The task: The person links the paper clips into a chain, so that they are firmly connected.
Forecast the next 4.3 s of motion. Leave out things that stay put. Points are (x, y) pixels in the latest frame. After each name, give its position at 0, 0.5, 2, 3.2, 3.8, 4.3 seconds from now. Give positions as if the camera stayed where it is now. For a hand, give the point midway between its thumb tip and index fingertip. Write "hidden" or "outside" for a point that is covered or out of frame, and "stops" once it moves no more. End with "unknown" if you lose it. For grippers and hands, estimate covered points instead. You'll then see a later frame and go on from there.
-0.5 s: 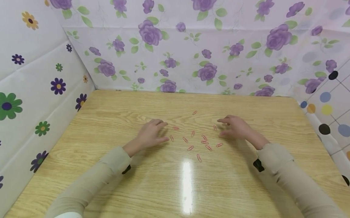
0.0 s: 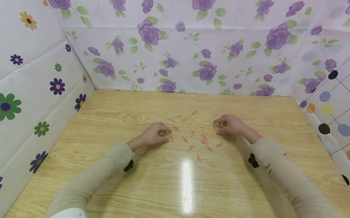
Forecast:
pink paper clip: (171, 139) (171, 139) (173, 131) (182, 133) (185, 134) (188, 135)
pink paper clip: (215, 128) (214, 128) (215, 129) (207, 135) (204, 135) (201, 133)
left hand: (169, 135) (170, 135) (173, 133) (181, 135) (181, 134) (184, 135)
right hand: (212, 126) (210, 126) (212, 128) (206, 134) (203, 135) (199, 133)

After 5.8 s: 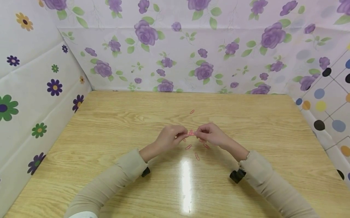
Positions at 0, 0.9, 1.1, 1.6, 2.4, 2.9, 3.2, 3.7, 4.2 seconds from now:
right hand: (194, 136) (194, 137) (194, 137) (195, 136) (210, 139) (215, 140) stops

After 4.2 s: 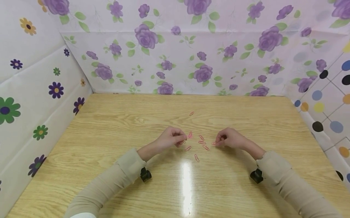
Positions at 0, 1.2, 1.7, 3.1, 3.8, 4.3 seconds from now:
pink paper clip: (215, 144) (206, 137) (201, 135) (196, 135) (195, 138) (192, 141)
right hand: (213, 144) (206, 137) (201, 133) (197, 135) (195, 138) (195, 138)

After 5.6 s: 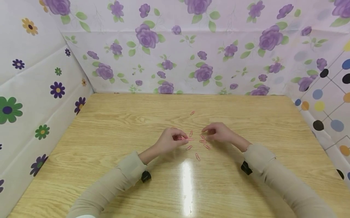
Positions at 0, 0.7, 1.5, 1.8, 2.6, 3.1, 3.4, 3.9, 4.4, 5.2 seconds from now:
pink paper clip: (202, 137) (202, 137) (205, 137) (209, 136) (208, 134) (201, 136) (197, 137) stops
right hand: (201, 134) (199, 136) (204, 136) (206, 135) (206, 135) (200, 136) (197, 137) stops

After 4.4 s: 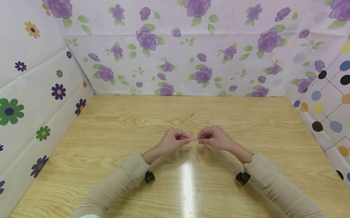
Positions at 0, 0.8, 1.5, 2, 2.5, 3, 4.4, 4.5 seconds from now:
right hand: (196, 140) (197, 140) (198, 139) (194, 139) (194, 137) (196, 138) (203, 147) (203, 148)

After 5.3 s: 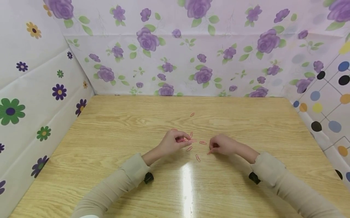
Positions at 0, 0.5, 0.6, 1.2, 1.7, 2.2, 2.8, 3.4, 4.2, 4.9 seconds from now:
pink paper clip: (209, 152) (207, 144) (207, 144) (204, 137) (200, 136) (197, 137) (197, 137) (197, 138) (198, 137) (195, 139)
right hand: (208, 150) (208, 145) (207, 144) (203, 137) (200, 136) (197, 137) (197, 138) (198, 139) (199, 137) (196, 140)

